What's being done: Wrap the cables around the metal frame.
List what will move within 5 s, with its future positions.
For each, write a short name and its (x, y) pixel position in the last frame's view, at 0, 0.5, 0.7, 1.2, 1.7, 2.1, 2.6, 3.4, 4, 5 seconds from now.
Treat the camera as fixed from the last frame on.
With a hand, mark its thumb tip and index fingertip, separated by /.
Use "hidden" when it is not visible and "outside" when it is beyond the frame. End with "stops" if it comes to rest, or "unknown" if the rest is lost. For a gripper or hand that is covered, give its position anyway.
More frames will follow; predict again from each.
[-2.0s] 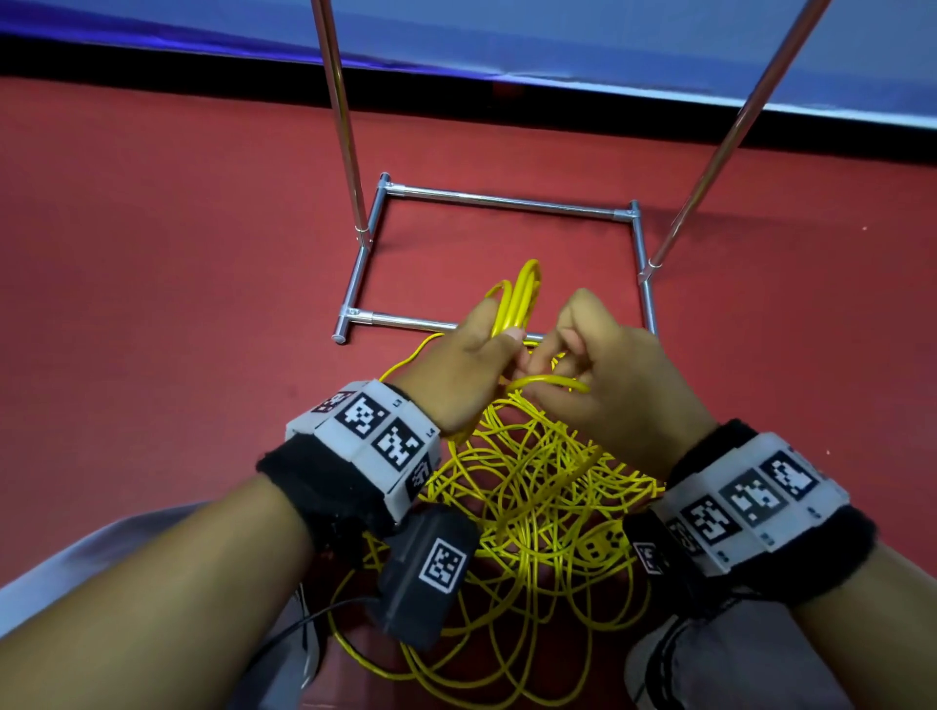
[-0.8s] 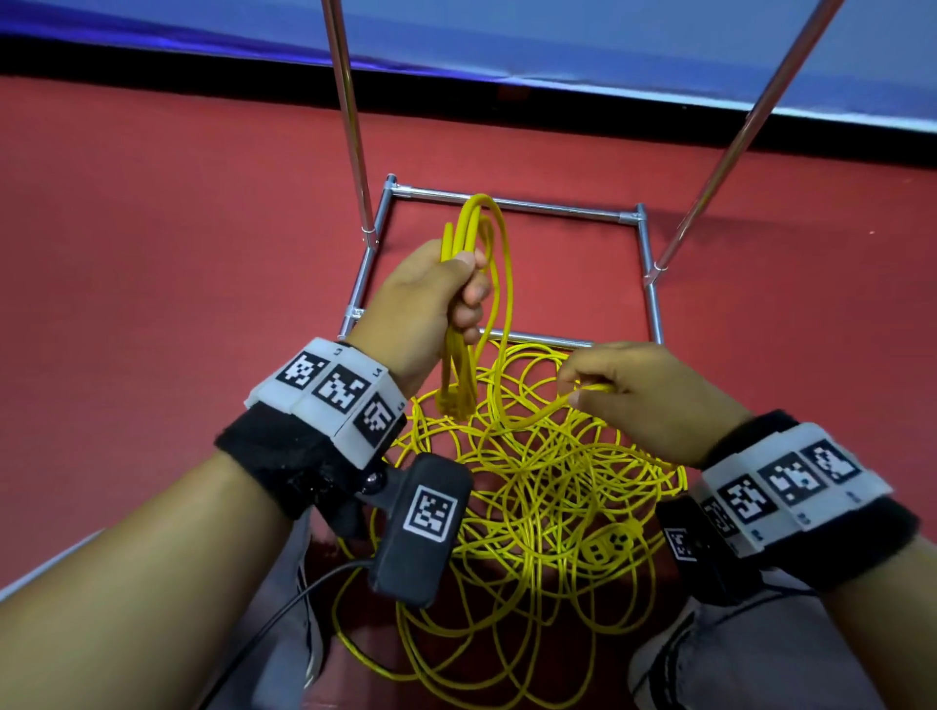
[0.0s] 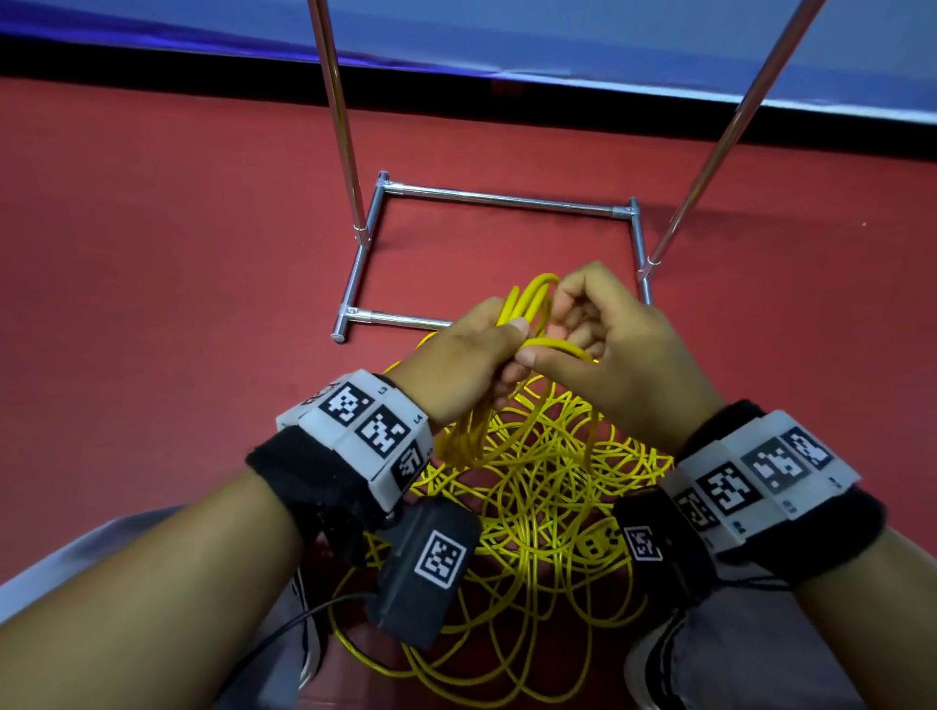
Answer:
left hand: (524, 322)/(526, 339) (478, 274)/(491, 288) (482, 288)/(496, 299) (485, 291)/(493, 302) (499, 317)/(511, 330) (523, 321)/(513, 336) (541, 366)/(532, 377) (527, 351)/(511, 359) (508, 294)/(515, 329) (531, 312)/(545, 328)
right hand: (517, 357)/(560, 323) (541, 368)/(541, 375) (565, 337)/(560, 345) (571, 335)/(563, 333) (532, 343)/(543, 307) (540, 341)/(559, 269) (564, 349)/(545, 319) (570, 327)/(581, 314) (584, 337)/(582, 324) (605, 307)/(594, 320)

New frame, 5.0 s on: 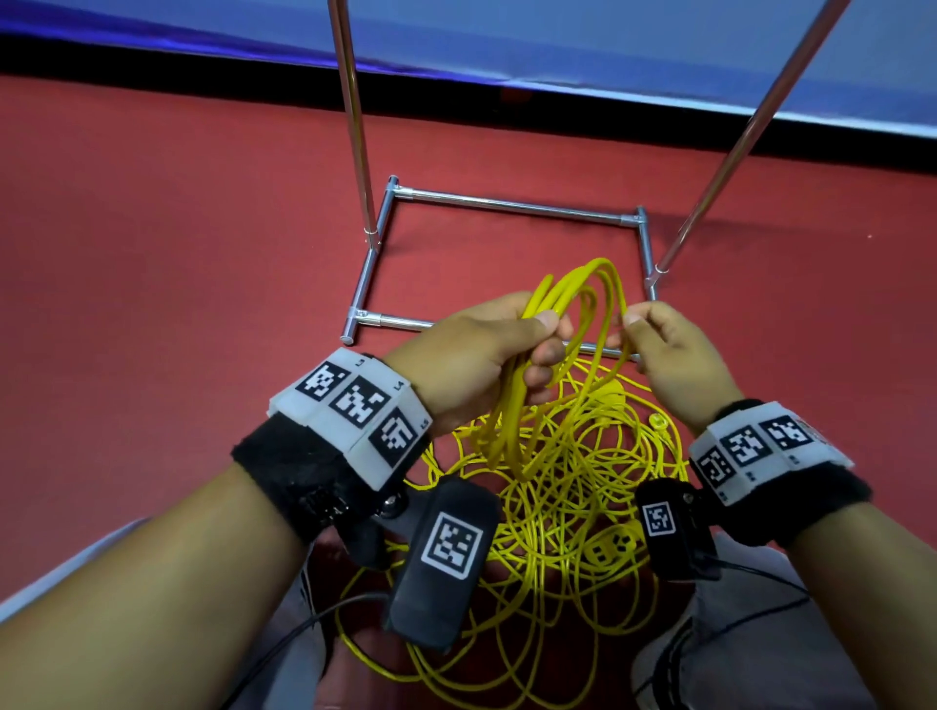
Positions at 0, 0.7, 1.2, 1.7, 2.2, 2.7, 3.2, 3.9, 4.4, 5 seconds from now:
yellow extension cable: (548, 457) (539, 460) (550, 464) (526, 465) (536, 457) (536, 456) (540, 473) (544, 466) (539, 460) (550, 463)
left hand: (557, 319)/(573, 335) (557, 333)/(522, 317) (552, 396)/(549, 361) (527, 327)/(512, 304) (484, 283)/(501, 292) (478, 245)/(492, 253) (552, 326)/(545, 322) (527, 335)/(535, 329) (491, 293)/(491, 296) (524, 336)/(544, 346)
right hand: (623, 315)/(612, 328) (604, 315)/(590, 317) (614, 283)/(593, 280) (493, 411)/(494, 402) (601, 323)/(592, 328) (607, 394)/(593, 396) (549, 409)/(533, 393) (610, 290)/(579, 297) (595, 327)/(573, 334) (572, 320)/(554, 330)

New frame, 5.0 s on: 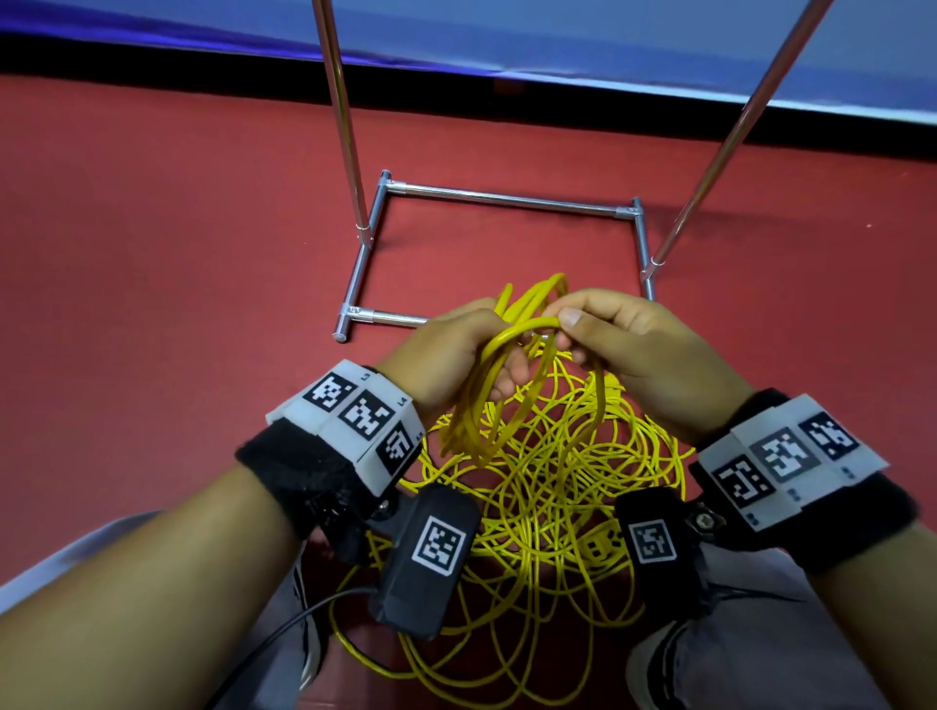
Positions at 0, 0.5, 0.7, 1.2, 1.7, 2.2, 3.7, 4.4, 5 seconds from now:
yellow extension cable: (533, 461) (535, 461) (533, 462) (527, 458) (527, 458) (532, 458) (525, 449) (532, 437) (504, 458)
left hand: (507, 331)/(526, 341) (522, 325)/(523, 344) (534, 317)/(536, 343) (490, 275)/(501, 304) (531, 309)/(539, 329) (511, 297)/(531, 322) (494, 277)/(520, 290) (486, 216)/(513, 252) (463, 237)/(462, 247)
right hand: (555, 315)/(536, 325) (547, 329)/(532, 330) (566, 303)/(552, 301) (558, 353)/(541, 357) (592, 285)/(585, 275) (589, 280)/(565, 286) (608, 361)/(601, 369) (587, 386)/(576, 390) (534, 432)/(492, 424)

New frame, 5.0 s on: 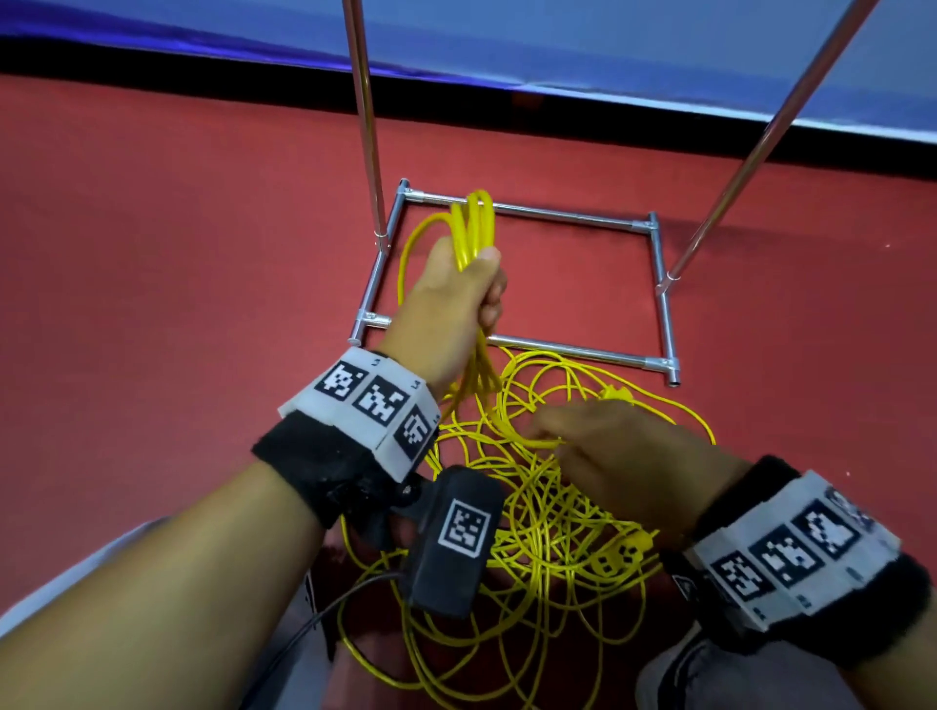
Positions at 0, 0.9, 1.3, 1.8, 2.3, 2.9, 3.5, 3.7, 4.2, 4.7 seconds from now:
yellow extension cable: (530, 471) (556, 467) (559, 478) (557, 471) (561, 476) (558, 474) (548, 467) (546, 464) (537, 457) (532, 443)
left hand: (497, 251)/(494, 261) (522, 295)/(521, 314) (547, 328)/(559, 337) (523, 304)/(529, 322) (539, 312)/(541, 328) (540, 316)/(539, 340) (545, 300)/(532, 327) (544, 310)/(544, 340) (544, 290)/(552, 323) (506, 235)/(524, 267)
right hand: (558, 446)/(515, 436) (625, 318)/(623, 324) (560, 389)/(576, 367) (618, 325)/(613, 318) (589, 336)/(585, 313) (623, 293)/(617, 288) (613, 333)/(602, 324) (631, 288)/(628, 274) (581, 330)/(566, 318) (554, 425)/(534, 383)

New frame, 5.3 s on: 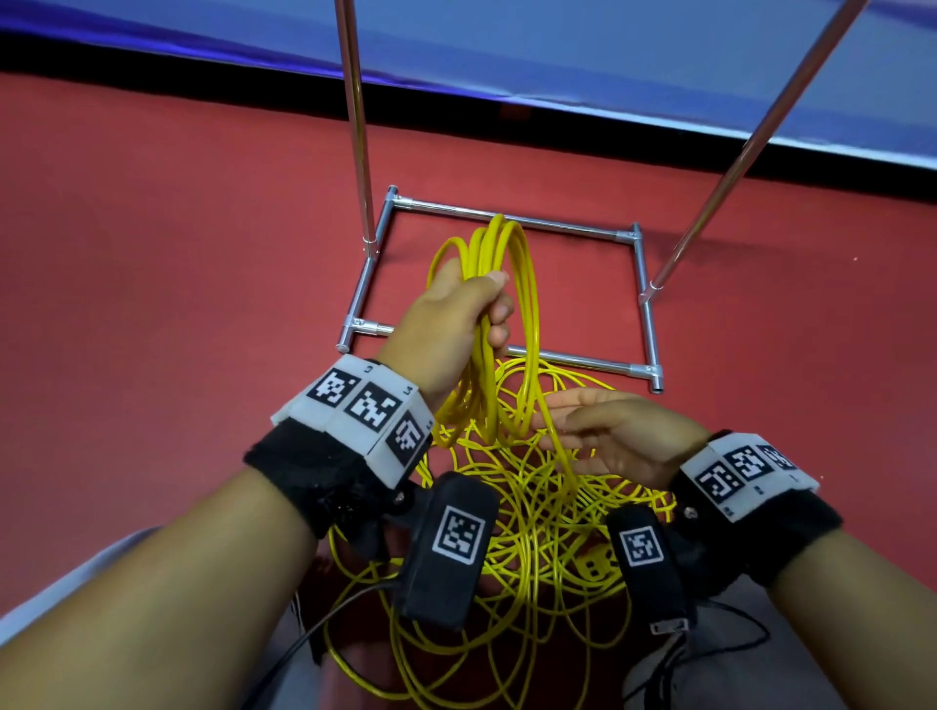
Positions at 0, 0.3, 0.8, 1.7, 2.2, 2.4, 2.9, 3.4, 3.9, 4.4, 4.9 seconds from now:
yellow extension cable: (524, 454) (529, 454) (536, 461) (543, 475) (540, 476) (543, 475) (533, 465) (539, 467) stops
left hand: (499, 275)/(503, 276) (501, 254)/(504, 250) (524, 287)/(518, 283) (539, 319)/(543, 303) (537, 318)/(526, 322) (539, 305)/(523, 310) (459, 263)/(465, 262) (525, 309)/(533, 310) (526, 311)/(527, 314) (536, 308)/(550, 333) (543, 313)/(554, 355)
right hand: (553, 426)/(540, 407) (579, 481)/(546, 441) (590, 428)/(570, 418) (557, 394)/(588, 352) (549, 384)/(595, 338) (552, 381)/(583, 346) (585, 411)/(559, 408) (550, 387)/(556, 359) (572, 358)/(578, 343) (571, 308)/(596, 295) (594, 340)/(588, 314)

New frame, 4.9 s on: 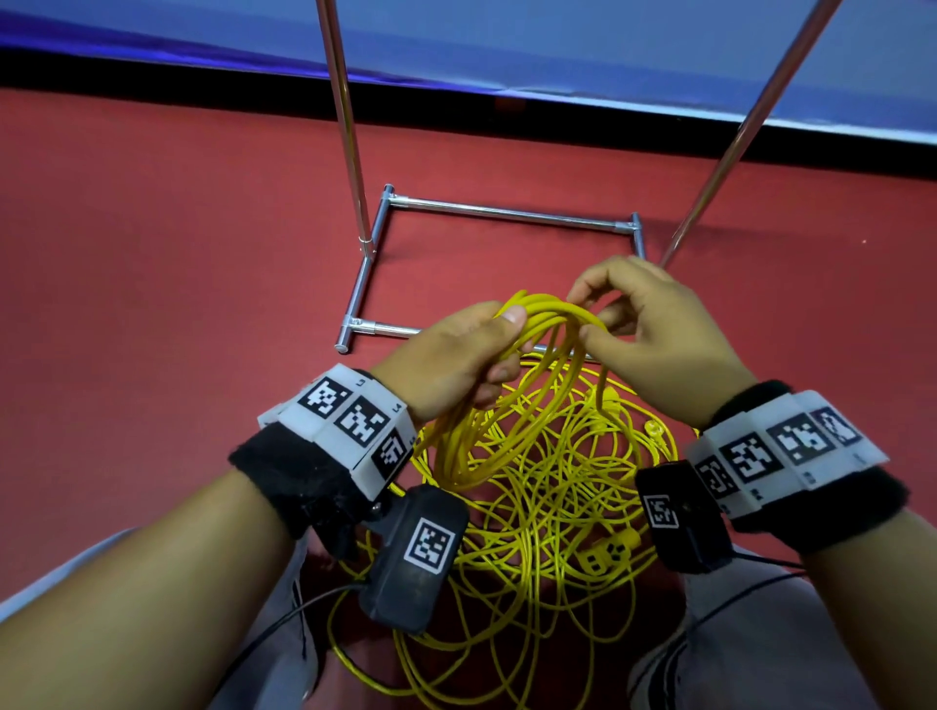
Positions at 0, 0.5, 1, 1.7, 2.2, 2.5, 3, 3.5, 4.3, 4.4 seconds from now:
yellow extension cable: (527, 461) (525, 463) (518, 455) (514, 457) (518, 462) (513, 459) (501, 458) (507, 454) (493, 452) (490, 452)
left hand: (521, 306)/(533, 348) (520, 328)/(540, 349) (506, 300)/(525, 318) (484, 284)/(500, 294) (512, 324)/(529, 314) (484, 296)/(498, 307) (471, 278)/(488, 290) (431, 256)/(443, 265) (416, 217)/(443, 226) (418, 222)/(442, 231)
right hand: (577, 332)/(567, 305) (569, 298)/(565, 282) (564, 333)/(556, 313) (572, 326)/(557, 330) (581, 288)/(557, 282) (575, 304)/(526, 323) (501, 404)/(489, 372) (569, 328)/(577, 321) (549, 456)/(510, 440) (540, 457)/(487, 441)

